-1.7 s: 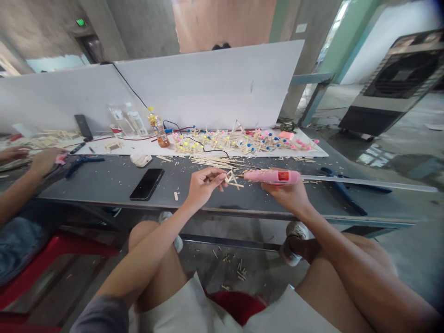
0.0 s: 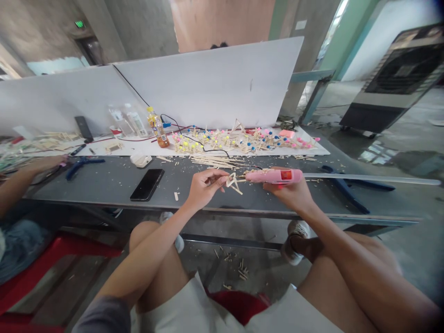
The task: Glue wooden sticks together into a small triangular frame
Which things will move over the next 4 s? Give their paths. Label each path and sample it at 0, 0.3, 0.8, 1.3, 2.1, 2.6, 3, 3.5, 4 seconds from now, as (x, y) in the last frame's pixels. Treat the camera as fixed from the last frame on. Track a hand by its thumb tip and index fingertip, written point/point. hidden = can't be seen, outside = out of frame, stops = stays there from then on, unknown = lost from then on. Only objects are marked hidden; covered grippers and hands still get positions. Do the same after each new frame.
pink hot glue gun: (278, 176) (280, 174) (277, 176) (275, 176) (288, 169) (297, 155) (295, 159) (290, 168) (290, 168)
small triangular wooden stick frame: (233, 181) (235, 181) (234, 181) (235, 181) (232, 178) (226, 176) (225, 176) (230, 177) (228, 178)
left hand: (228, 179)/(230, 176) (229, 182)/(231, 180) (231, 183)/(233, 181) (230, 183)/(232, 180) (226, 175)/(228, 174) (221, 172)/(224, 170) (222, 173)/(224, 171) stops
right hand: (266, 184)/(261, 182) (266, 182)/(266, 182) (265, 183)/(276, 187) (266, 183)/(278, 187) (266, 177)/(268, 176) (285, 164)/(288, 164) unknown

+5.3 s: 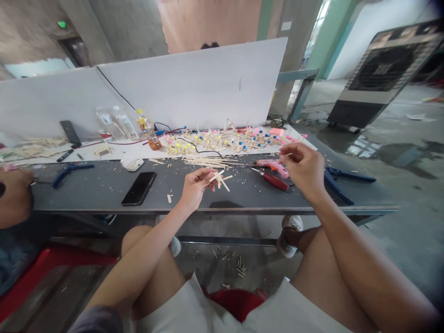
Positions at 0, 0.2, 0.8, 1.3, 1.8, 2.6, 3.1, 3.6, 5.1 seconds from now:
right hand: (281, 153)/(279, 151) (281, 151)/(277, 151) (275, 158)/(274, 155) (263, 166)/(268, 162) (261, 172)/(257, 158) (231, 188)/(230, 194) (230, 189)/(231, 195) (232, 188)/(230, 191) (230, 189)/(230, 195)

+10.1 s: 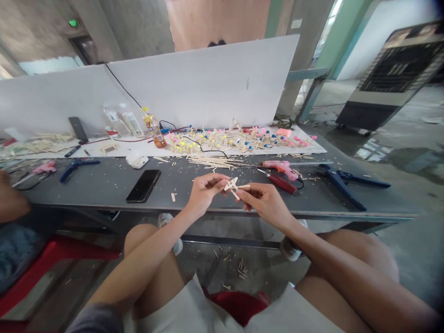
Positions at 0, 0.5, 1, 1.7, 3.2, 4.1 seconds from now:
left hand: (228, 182)/(230, 180) (228, 182)/(229, 180) (229, 185)/(229, 183) (227, 183)/(229, 180) (231, 186)/(233, 183) (191, 172)/(189, 168)
right hand: (237, 192)/(236, 198) (239, 192)/(233, 191) (240, 194)/(237, 195) (245, 190)/(242, 191) (240, 195)/(234, 198) (244, 188)/(243, 189)

